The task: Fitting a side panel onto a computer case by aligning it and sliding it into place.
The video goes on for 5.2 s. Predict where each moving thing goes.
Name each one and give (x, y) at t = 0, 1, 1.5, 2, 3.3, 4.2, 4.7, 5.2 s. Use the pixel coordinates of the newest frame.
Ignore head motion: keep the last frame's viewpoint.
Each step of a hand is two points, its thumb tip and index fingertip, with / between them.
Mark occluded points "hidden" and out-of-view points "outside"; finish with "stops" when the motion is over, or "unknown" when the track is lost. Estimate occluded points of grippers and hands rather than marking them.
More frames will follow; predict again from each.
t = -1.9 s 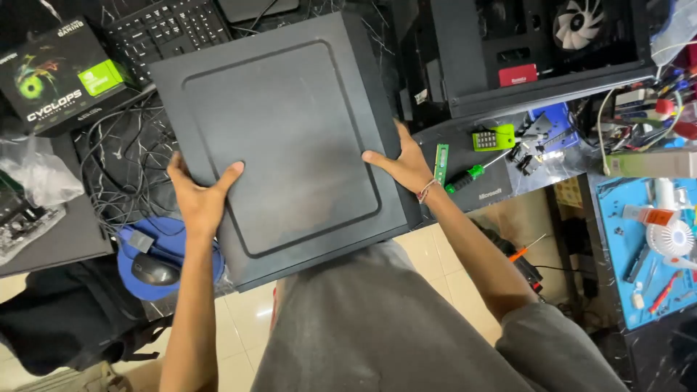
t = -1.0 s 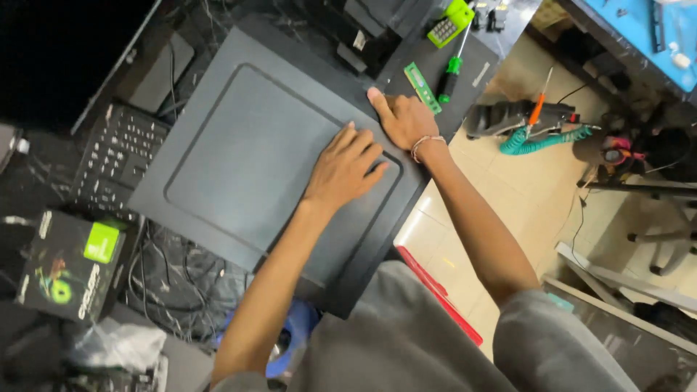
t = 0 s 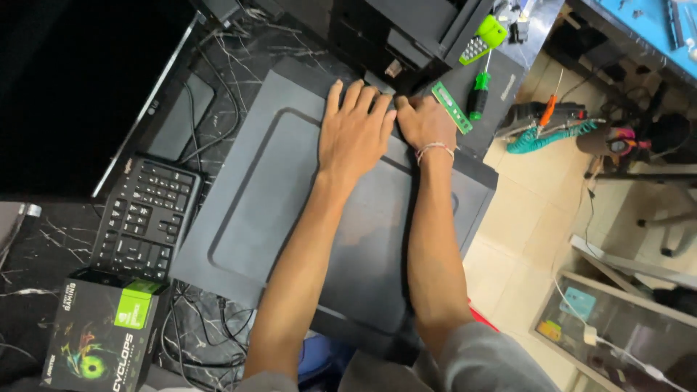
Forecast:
dark grey side panel: (332, 218) (327, 222) (327, 227) (316, 233) (313, 232) (310, 229) (319, 230) (346, 216)
black computer case: (338, 209) (334, 209) (334, 210) (328, 220) (327, 223) (324, 218) (327, 218) (343, 210)
left hand: (396, 110)/(386, 99) (400, 159)/(392, 181) (399, 158)/(393, 184) (322, 130)/(311, 131) (347, 142)/(333, 150) (372, 167)/(364, 165) (377, 173)/(366, 164) (451, 188)/(452, 171)
right hand: (397, 100)/(400, 115) (397, 89)/(407, 118) (396, 85)/(407, 114) (265, 51)/(262, 59) (241, 52)/(260, 87) (246, 55)/(268, 81) (359, 58)/(332, 75) (484, 183)/(484, 169)

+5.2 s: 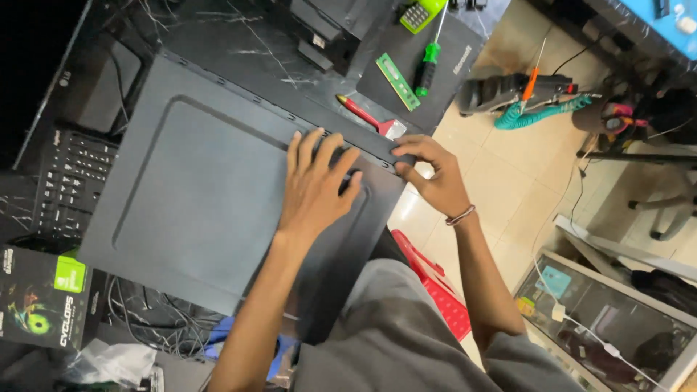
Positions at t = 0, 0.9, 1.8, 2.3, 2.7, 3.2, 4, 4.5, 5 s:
dark grey side panel: (240, 198) (256, 171) (244, 163) (235, 172) (235, 174) (233, 191) (230, 208) (227, 213) (224, 216)
black computer case: (251, 191) (272, 164) (263, 153) (256, 156) (256, 156) (256, 156) (250, 179) (248, 184) (247, 188)
bundle of multicoloured wires: hidden (329, 108) (329, 108) (329, 108) (329, 108) (329, 108) (337, 148) (339, 155) (337, 159)
left hand: (355, 171)/(354, 153) (367, 168)/(363, 174) (368, 161)/(359, 171) (339, 161)/(351, 152) (328, 160)/(321, 133) (299, 136)/(306, 142) (318, 157)/(314, 161) (331, 164)/(331, 163) (357, 167)/(345, 170)
right hand: (394, 166)/(393, 152) (406, 156)/(395, 146) (391, 135)/(384, 128) (390, 194)/(377, 188) (361, 172)/(353, 173) (372, 181)/(375, 182) (362, 179)/(373, 125) (362, 176)/(374, 131) (375, 180)/(371, 132)

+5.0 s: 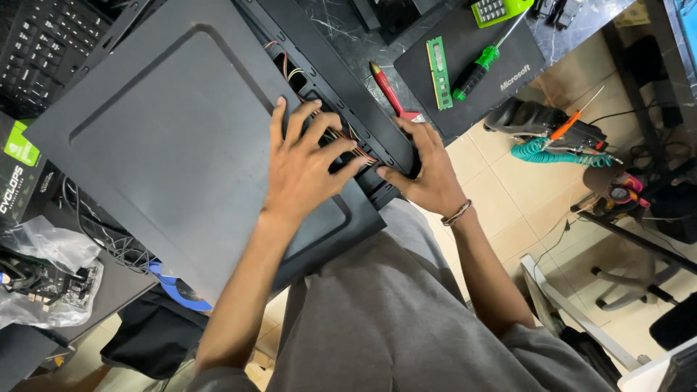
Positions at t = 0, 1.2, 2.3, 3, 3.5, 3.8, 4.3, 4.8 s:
black computer case: (240, 128) (241, 122) (240, 123) (237, 123) (236, 125) (233, 136) (223, 148) (213, 145)
bundle of multicoloured wires: (346, 144) (360, 149) (352, 145) (343, 140) (320, 125) (320, 125) hidden hidden
left hand: (364, 152)/(350, 150) (359, 135)/(348, 138) (368, 156)/(348, 136) (357, 133)/(332, 93) (327, 115)/(277, 66) (125, 158)/(49, 162) (163, 182)/(95, 178) (160, 157)/(35, 112)
right hand: (378, 171)/(394, 120) (391, 152)/(395, 119) (393, 163)/(394, 120) (374, 135)/(400, 122) (354, 117)/(382, 103) (313, 177)/(342, 162) (330, 141)/(342, 122) (317, 133)/(335, 100)

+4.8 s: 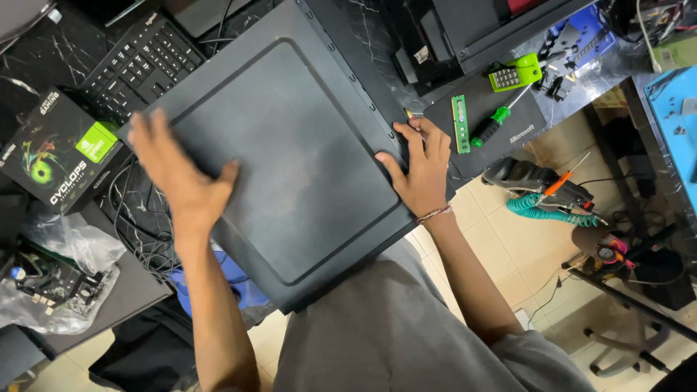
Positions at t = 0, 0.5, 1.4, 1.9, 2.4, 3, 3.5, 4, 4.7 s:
dark grey side panel: (278, 158) (285, 152) (278, 198) (278, 193) (277, 190) (279, 193) (282, 190) stops
black computer case: (289, 152) (295, 149) (284, 189) (287, 185) (286, 183) (286, 184) (288, 182) stops
left hand: (235, 160)/(156, 108) (322, 56)/outside (287, 104)/(290, 53) (312, 104)/(302, 52) (290, 83)/(282, 38) (250, 25)/(248, 34) (251, 15)/(241, 36) (261, 22)/(253, 32) (276, 29)/(266, 45)
right hand: (376, 151)/(395, 126) (384, 147)/(423, 133) (372, 139)/(402, 130) (399, 128)/(411, 129) (422, 136)/(419, 132) (447, 139)/(432, 142) (447, 131)/(435, 150) (421, 122)/(417, 135) (415, 102)/(407, 132)

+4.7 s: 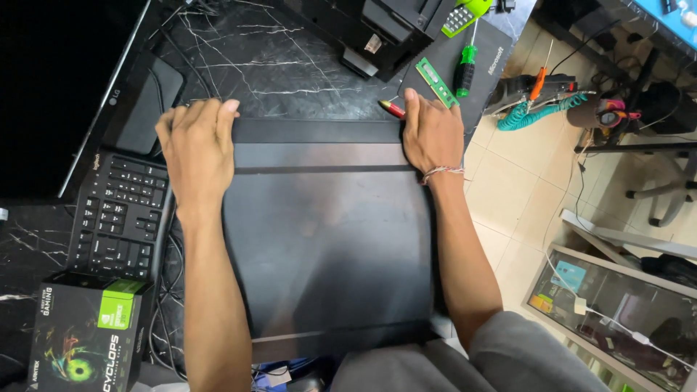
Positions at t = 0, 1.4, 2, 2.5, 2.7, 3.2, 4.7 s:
dark grey side panel: (325, 248) (345, 217) (344, 198) (342, 186) (342, 194) (340, 205) (330, 238)
black computer case: (325, 237) (338, 209) (336, 191) (334, 182) (335, 186) (336, 194) (329, 226)
left hand: (235, 103)/(231, 125) (412, 142)/(414, 134) (368, 137)/(367, 133) (370, 136)/(367, 132) (385, 142)/(373, 114) (376, 150)/(370, 120) (284, 119)/(261, 80)
right hand: (407, 93)/(410, 125) (438, 146)/(448, 119) (419, 137)/(433, 116) (440, 113)/(427, 111) (445, 110)/(427, 110) (445, 108)/(428, 111) (369, 99)/(371, 97)

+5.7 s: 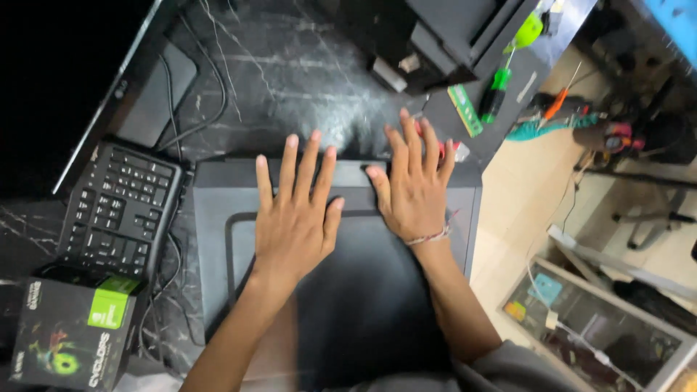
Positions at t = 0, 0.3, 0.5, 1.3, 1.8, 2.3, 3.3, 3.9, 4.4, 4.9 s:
dark grey side panel: (335, 285) (334, 291) (334, 298) (335, 297) (335, 316) (330, 305) (339, 303) (334, 305) (344, 333) (344, 326)
black computer case: (335, 272) (334, 277) (333, 284) (335, 284) (334, 303) (330, 293) (338, 294) (334, 297) (344, 332) (344, 327)
left hand: (342, 199)/(333, 147) (339, 206)/(330, 156) (337, 209)/(327, 160) (332, 239)/(319, 225) (302, 252)/(300, 242) (231, 151)/(229, 149) (240, 248)/(220, 238) (257, 340)/(219, 323) outside outside
right hand: (368, 168)/(388, 129) (359, 178)/(388, 137) (357, 183)/(384, 143) (360, 238)/(363, 220) (380, 242)/(376, 233) (414, 126)/(415, 138) (444, 186)/(470, 164) (408, 254)/(427, 211) (433, 334)/(453, 307) (434, 354)/(477, 316)

